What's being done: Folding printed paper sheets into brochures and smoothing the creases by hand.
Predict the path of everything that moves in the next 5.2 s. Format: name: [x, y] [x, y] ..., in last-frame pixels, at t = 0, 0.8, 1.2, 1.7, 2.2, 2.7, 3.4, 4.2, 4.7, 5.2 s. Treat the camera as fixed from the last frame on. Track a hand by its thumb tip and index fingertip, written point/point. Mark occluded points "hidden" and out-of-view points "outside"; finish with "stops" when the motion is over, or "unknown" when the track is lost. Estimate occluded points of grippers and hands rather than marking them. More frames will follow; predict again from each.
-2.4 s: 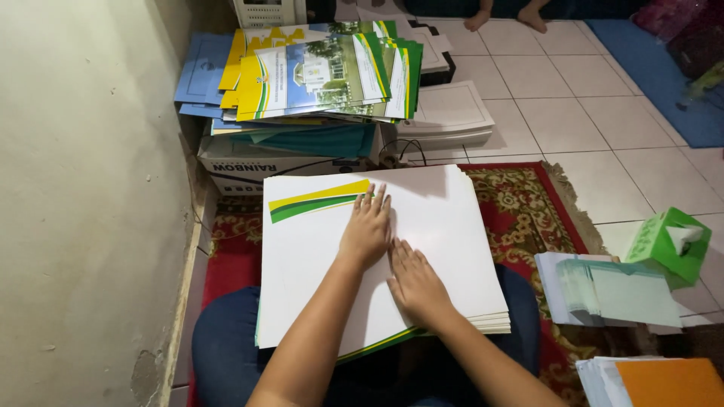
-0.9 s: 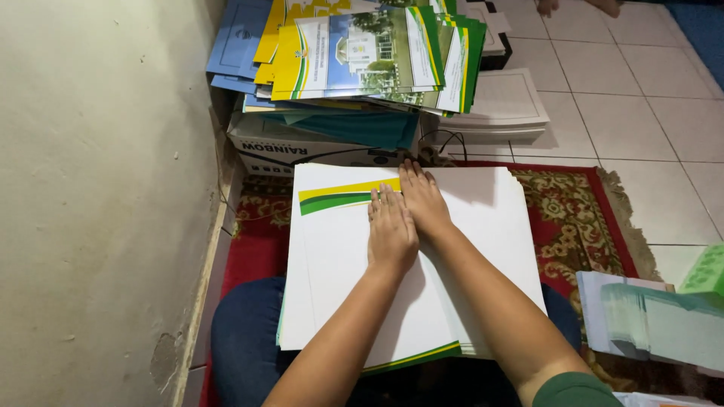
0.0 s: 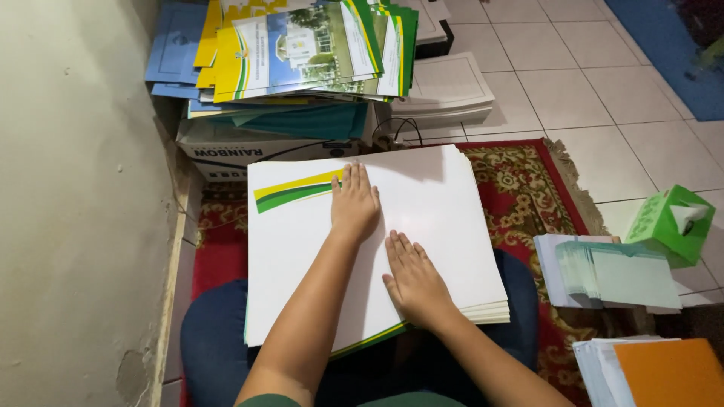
left hand: [376, 189]/[361, 168] [360, 217]/[342, 193] [363, 204]/[336, 189] [359, 207]/[338, 191] [380, 218]/[376, 191] [377, 182]/[359, 159] [361, 215]/[345, 190] [371, 212]/[362, 188] [372, 169]/[354, 145] [364, 218]/[347, 192]
right hand: [384, 275]/[388, 240] [374, 253]/[377, 222] [357, 198]/[359, 168] [364, 213]/[366, 184] [383, 271]/[384, 237] [385, 271]/[387, 236] [368, 226]/[367, 197] [384, 280]/[386, 245] [394, 278]/[395, 241] [385, 272]/[392, 237]

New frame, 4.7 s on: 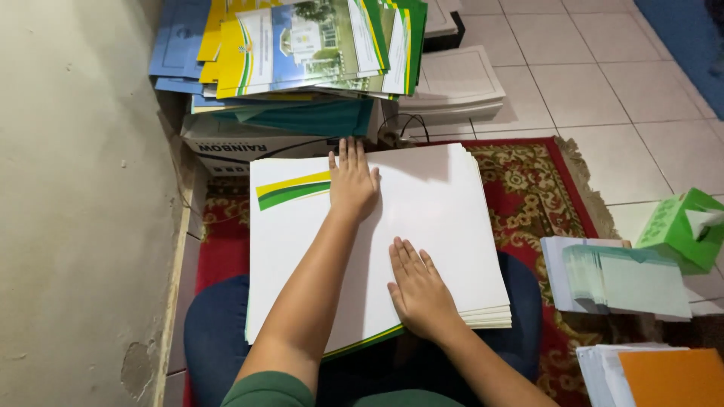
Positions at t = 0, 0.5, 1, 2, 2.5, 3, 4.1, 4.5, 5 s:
white brochure sheet with yellow-green bands and building photo: [328, 266] [331, 261] [348, 249] [311, 53] stops
white brochure sheet with yellow-green bands and building photo: [430, 220] [430, 220] [430, 220] [430, 220] [430, 220] [430, 220] [370, 244] [309, 245] [328, 253]
left hand: [375, 170]/[358, 146] [364, 222]/[347, 194] [346, 212]/[326, 181] [344, 208]/[326, 176] [336, 215]/[371, 194] [387, 252]/[379, 222] [336, 225]/[353, 218] [251, 235]/[265, 237] [282, 255]/[284, 245]
right hand: [392, 285]/[395, 246] [384, 277]/[392, 241] [404, 247]/[404, 232] [333, 176]/[321, 159] [357, 280]/[358, 228] [453, 246]/[460, 222] [388, 271]/[385, 226] [387, 252]/[384, 217] [379, 266]/[386, 233]

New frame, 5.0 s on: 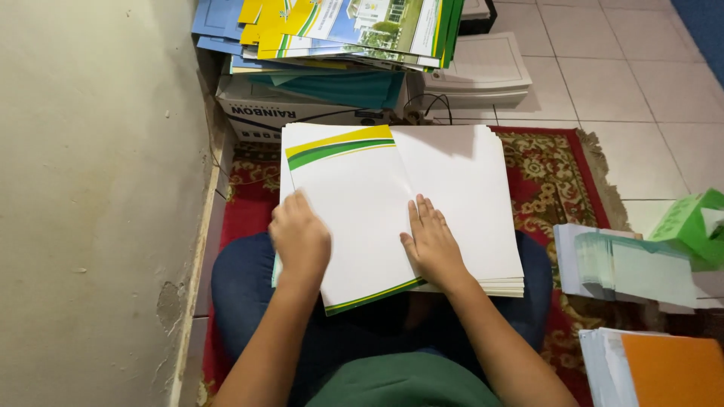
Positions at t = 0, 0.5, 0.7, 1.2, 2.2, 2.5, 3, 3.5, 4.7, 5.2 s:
left hand: [313, 213]/[314, 205] [400, 179]/[400, 156] [395, 180]/[394, 154] [394, 172]/[395, 160] [378, 157]/[376, 150] [380, 160]/[379, 151] [404, 176]/[395, 151] [447, 226]/[447, 211] [395, 167]/[386, 142] [405, 161]/[388, 137]
right hand: [401, 232]/[410, 203] [401, 227]/[406, 196] [398, 207]/[399, 176] [392, 196]/[394, 163] [379, 157]/[380, 128] [378, 161]/[380, 130] [403, 215]/[409, 186] [401, 215]/[410, 182] [410, 228]/[411, 196] [380, 163]/[376, 131]

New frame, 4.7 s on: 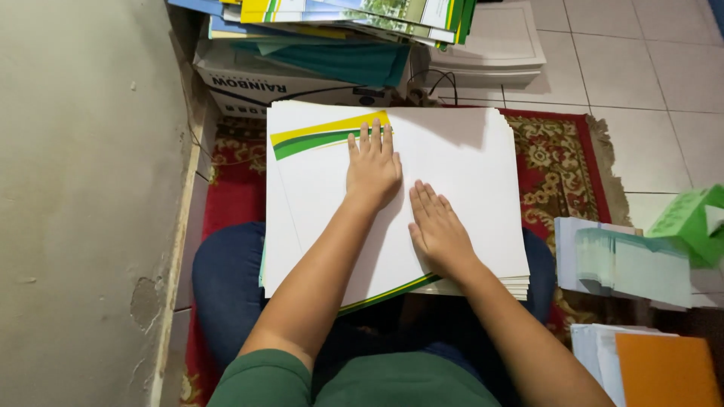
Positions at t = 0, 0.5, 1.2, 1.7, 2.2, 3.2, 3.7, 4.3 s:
white brochure sheet with yellow-green bands and building photo: [348, 209] [351, 207] [346, 214] [351, 211] [337, 216] [348, 214] outside outside
left hand: [395, 156]/[387, 128] [407, 150]/[389, 122] [393, 157]/[385, 125] [391, 154]/[381, 125] [406, 141]/[392, 113] [403, 168]/[395, 133] [361, 173]/[332, 144] [371, 171]/[336, 147]
right hand: [410, 223]/[411, 189] [379, 151]/[376, 115] [402, 221]/[409, 187] [398, 199]/[403, 166] [406, 228]/[415, 195] [415, 216]/[418, 202] outside [376, 76]/[365, 29]

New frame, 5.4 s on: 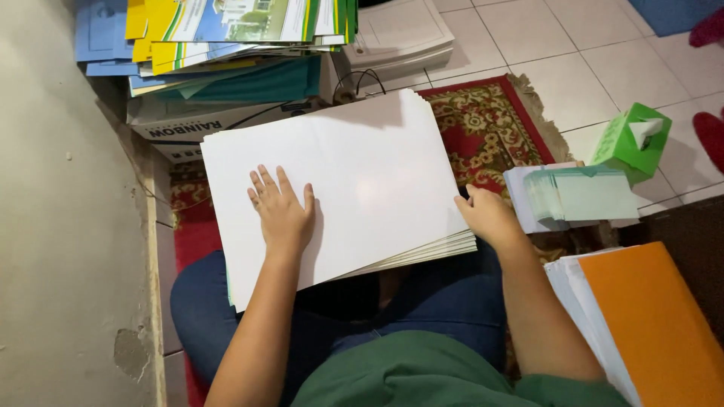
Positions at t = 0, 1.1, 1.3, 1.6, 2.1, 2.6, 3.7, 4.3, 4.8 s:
white brochure sheet with yellow-green bands and building photo: [334, 192] [330, 199] [327, 200] [316, 200] [284, 208] [292, 217] [297, 218] [297, 220] [294, 224]
left hand: [311, 187]/[278, 171] [306, 190]/[279, 176] [305, 191]/[279, 178] [296, 190]/[276, 174] [203, 206]/[226, 198] [238, 240]/[243, 233] [328, 180]/[320, 150] stops
right hand: [457, 200]/[466, 191] [433, 198]/[439, 184] [395, 228]/[388, 196] [376, 227]/[359, 213] [354, 214]/[349, 188] [352, 219]/[350, 190] [355, 222]/[345, 193] [343, 199]/[331, 172] [342, 201]/[332, 174]

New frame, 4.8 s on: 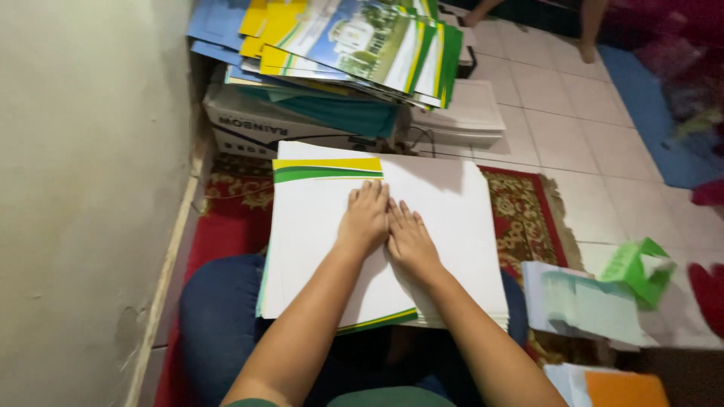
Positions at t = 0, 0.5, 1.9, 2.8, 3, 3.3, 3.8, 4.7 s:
left hand: [386, 209]/[387, 185] [383, 211]/[387, 184] [382, 208]/[386, 183] [386, 198]/[379, 172] [383, 199]/[375, 174] [380, 197]/[375, 172] [382, 200]/[373, 176] [385, 194]/[372, 171]
right hand: [389, 236]/[386, 208] [387, 235]/[383, 207] [388, 231]/[385, 202] [375, 194]/[374, 163] [379, 228]/[380, 193] [375, 210]/[376, 174] [377, 214]/[376, 182] [372, 187]/[378, 160]

